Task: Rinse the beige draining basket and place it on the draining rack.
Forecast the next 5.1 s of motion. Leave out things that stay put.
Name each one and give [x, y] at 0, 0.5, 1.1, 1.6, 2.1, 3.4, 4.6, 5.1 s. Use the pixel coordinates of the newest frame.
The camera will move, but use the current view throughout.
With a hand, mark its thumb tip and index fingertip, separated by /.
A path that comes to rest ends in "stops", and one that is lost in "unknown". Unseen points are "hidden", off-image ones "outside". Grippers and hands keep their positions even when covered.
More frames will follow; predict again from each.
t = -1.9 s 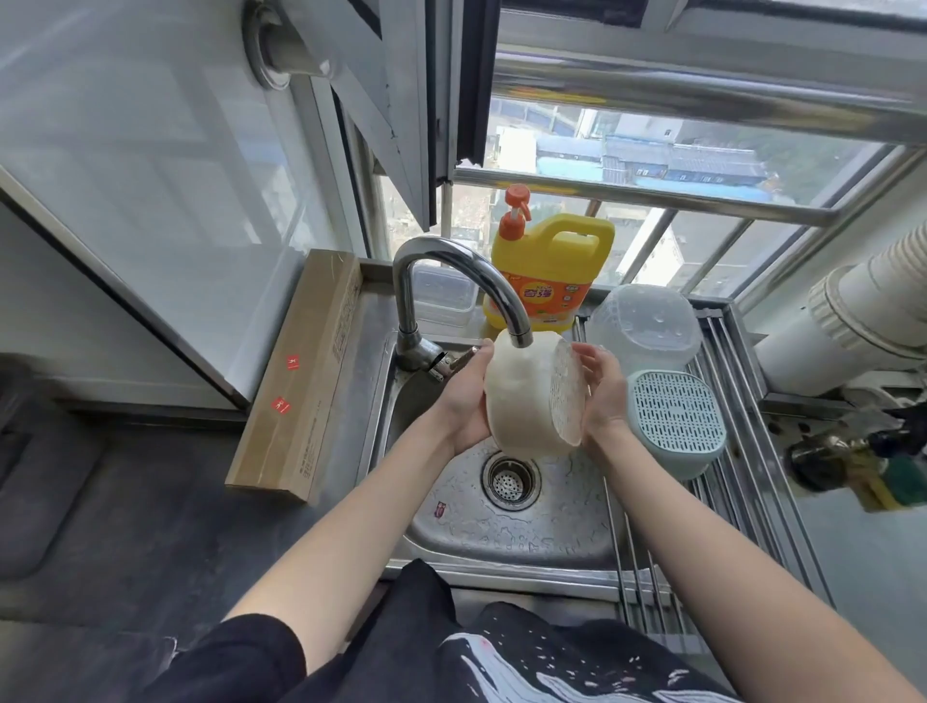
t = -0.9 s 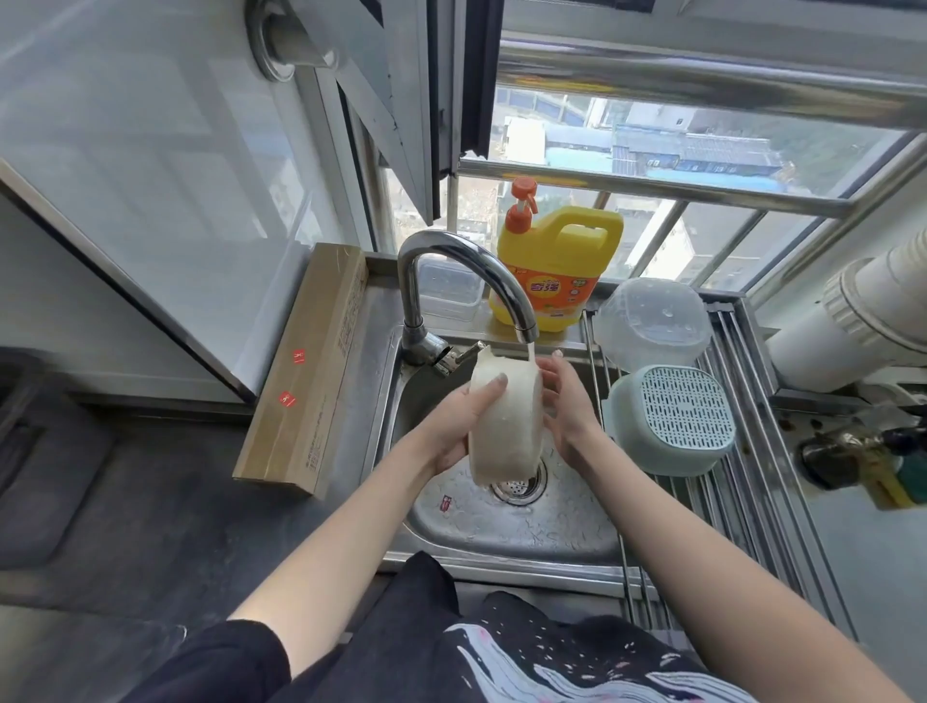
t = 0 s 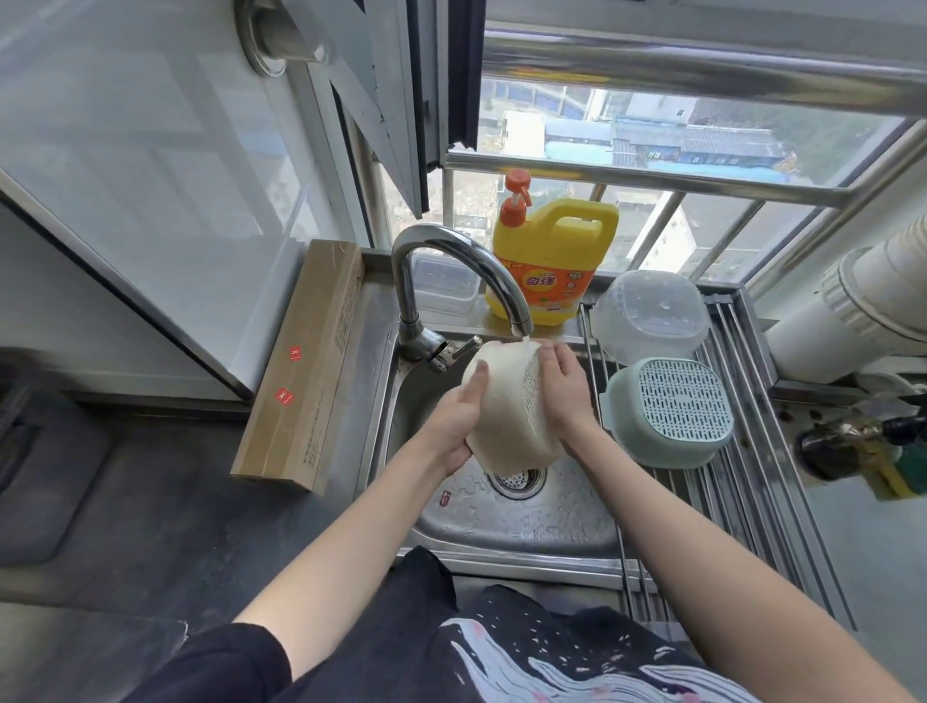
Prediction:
beige draining basket: [511, 406] [501, 400] [501, 397] [527, 398] [527, 394] [498, 401] [548, 387] [540, 418]
left hand: [490, 359]/[514, 380] [444, 357]/[487, 368] [437, 374]/[486, 387] [487, 385]/[499, 408] [471, 353]/[497, 372] [528, 406]/[492, 428] [514, 425]/[517, 414] [500, 424]/[503, 421]
right hand: [547, 345]/[532, 350] [554, 330]/[524, 358] [530, 350]/[524, 345] [551, 379]/[556, 344] [564, 337]/[562, 349] [555, 320]/[525, 368] [582, 366]/[578, 351] [582, 366]/[578, 373]

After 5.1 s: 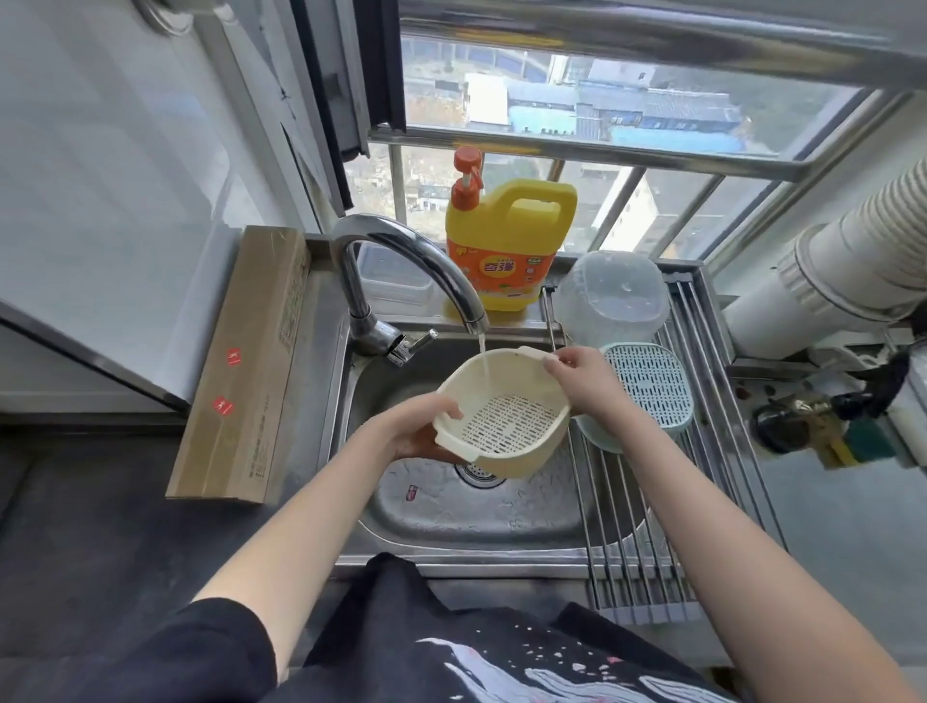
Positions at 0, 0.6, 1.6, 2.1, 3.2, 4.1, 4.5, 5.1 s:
beige draining basket: [503, 412] [496, 433] [463, 424] [460, 403] [475, 379] [523, 376] [539, 431] [467, 388]
left hand: [461, 420]/[466, 415] [455, 373]/[472, 425] [425, 372]/[444, 378] [433, 379]/[423, 335] [433, 375]/[411, 327] [474, 378]/[478, 391] [515, 396]/[509, 415] [439, 372]/[439, 346]
right hand: [543, 357]/[540, 364] [522, 376]/[505, 380] [499, 349]/[483, 351] [495, 416]/[470, 367] [510, 425]/[491, 412] [585, 346]/[585, 313] [563, 367]/[554, 359] [504, 429]/[482, 379]

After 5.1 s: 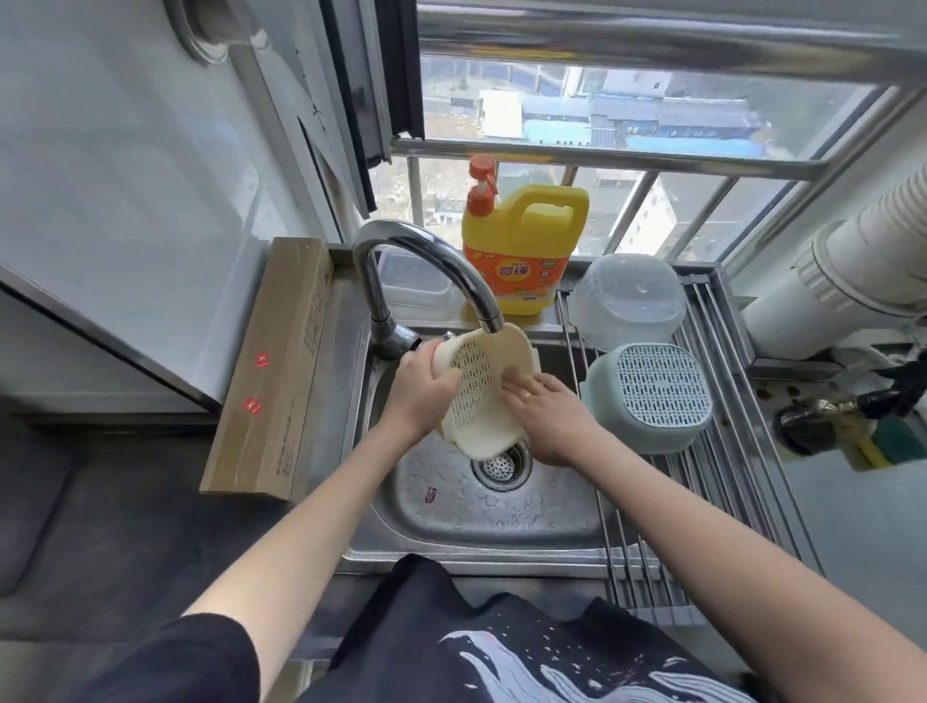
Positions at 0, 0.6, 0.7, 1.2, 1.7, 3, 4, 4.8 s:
beige draining basket: [484, 388] [493, 363] [491, 374] [517, 381] [502, 363] [494, 385] [481, 386] [479, 396]
left hand: [457, 372]/[457, 348] [486, 359]/[451, 332] [481, 336]/[462, 353] [441, 375]/[490, 377] [448, 382]/[460, 380] [435, 368]/[458, 374] [438, 426]/[446, 409] [452, 423]/[465, 421]
right hand: [521, 429]/[499, 380] [493, 433]/[489, 429] [510, 425]/[500, 408] [569, 400]/[541, 385] [555, 352]/[535, 352] [559, 352]/[529, 367] [526, 334]/[505, 346] [514, 362]/[506, 346]

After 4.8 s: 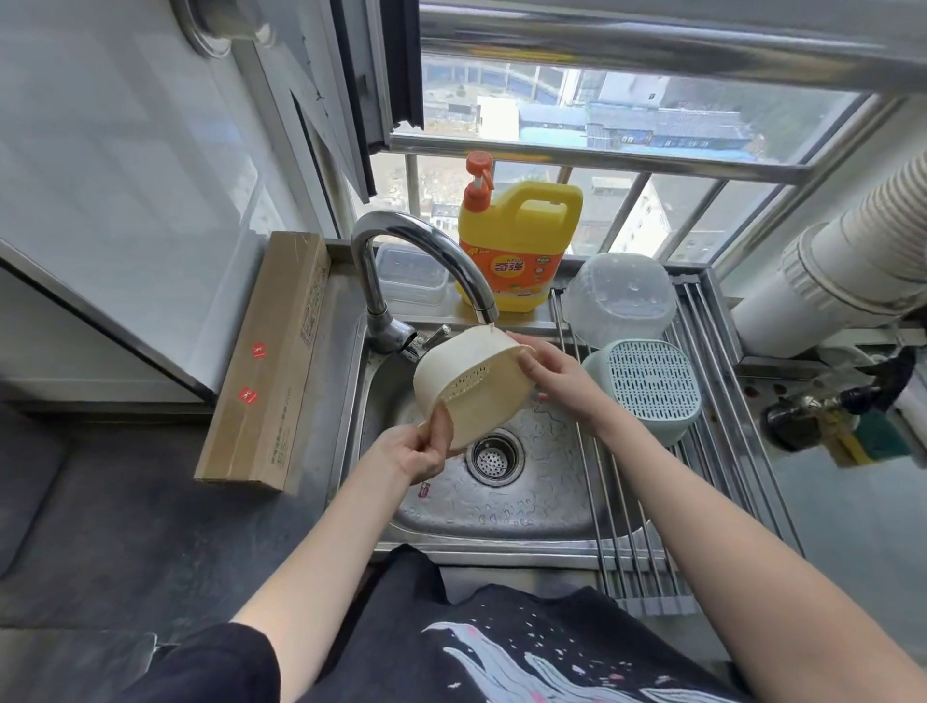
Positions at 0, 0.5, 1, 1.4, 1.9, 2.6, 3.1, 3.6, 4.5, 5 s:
beige draining basket: [474, 387] [486, 397] [499, 396] [510, 375] [544, 376] [473, 388] [473, 402] [499, 376] [537, 444] [529, 443]
chrome faucet lever handle: [432, 341] [432, 341] [432, 341] [432, 341] [432, 341] [432, 341] [432, 341] [432, 341] [432, 341] [441, 319]
left hand: [447, 415]/[459, 412] [419, 385]/[453, 426] [443, 388]/[483, 434] [449, 379]/[502, 411] [507, 405]/[490, 386] [442, 367]/[461, 327] [440, 407]/[414, 338] [444, 388]/[477, 386] [434, 397]/[469, 363] [434, 367]/[442, 344]
right hand: [508, 353]/[500, 339] [527, 356]/[526, 357] [545, 341]/[546, 344] [557, 331]/[552, 330] [590, 340]/[585, 326] [506, 392]/[508, 373] [525, 380]/[527, 403] [564, 423]/[560, 412] [578, 417]/[586, 413] [568, 408]/[569, 413]

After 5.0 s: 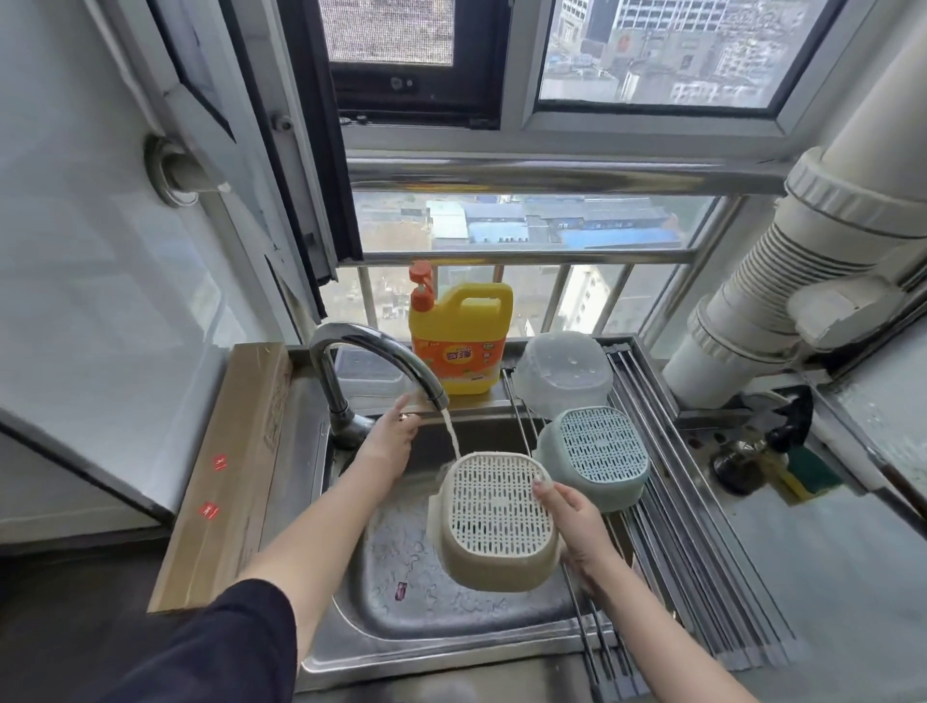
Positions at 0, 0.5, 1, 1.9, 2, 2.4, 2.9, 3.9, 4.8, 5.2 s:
beige draining basket: [495, 520] [490, 523] [487, 507] [462, 511] [467, 518] [464, 511] [471, 508] [493, 505] [487, 517] [485, 524]
left hand: [398, 456]/[404, 432] [382, 428]/[394, 405] [452, 462]/[456, 474] [460, 511]/[435, 484] [457, 511]/[433, 488] [467, 493]/[430, 467] [466, 483]/[429, 467] [464, 478]/[438, 469] [455, 488]/[446, 489] [451, 494]/[441, 497]
right hand: [526, 480]/[531, 485] [522, 485]/[517, 493] [532, 483]/[513, 486] [508, 472]/[493, 480] [511, 480]/[495, 487] [518, 474]/[502, 486] [520, 470]/[512, 469] [545, 475]/[534, 487] [532, 479]/[526, 484] [529, 485]/[525, 487]

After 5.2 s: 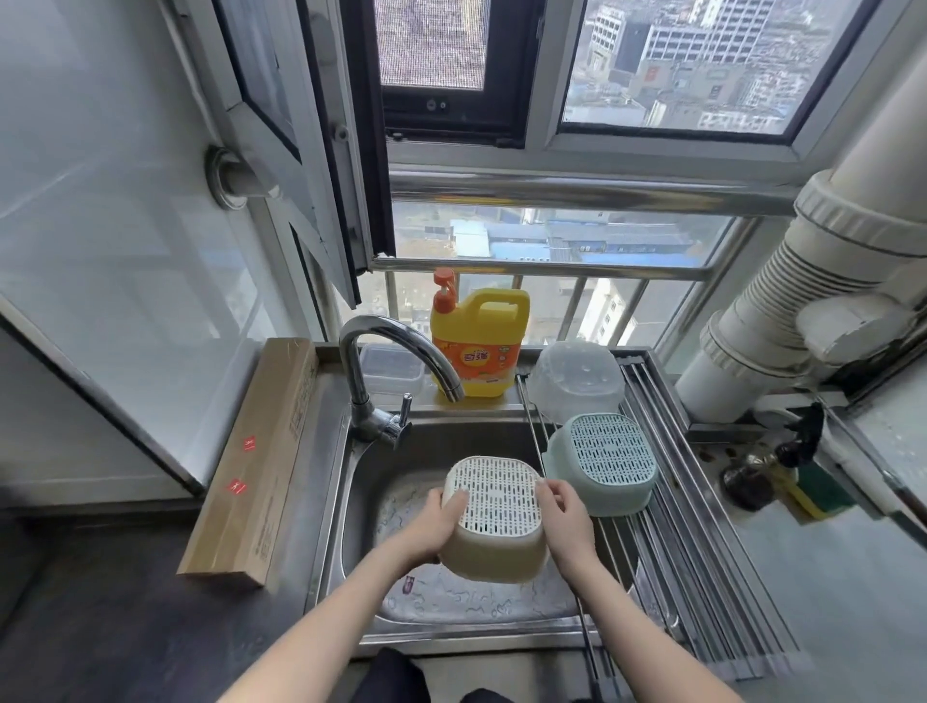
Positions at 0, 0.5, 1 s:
beige draining basket: [494, 517] [524, 520] [622, 578]
left hand: [463, 486]/[453, 491] [505, 498]/[475, 484] [615, 581]/[564, 504]
right hand: [538, 482]/[534, 484] [575, 487]/[564, 490] [681, 545]/[659, 534]

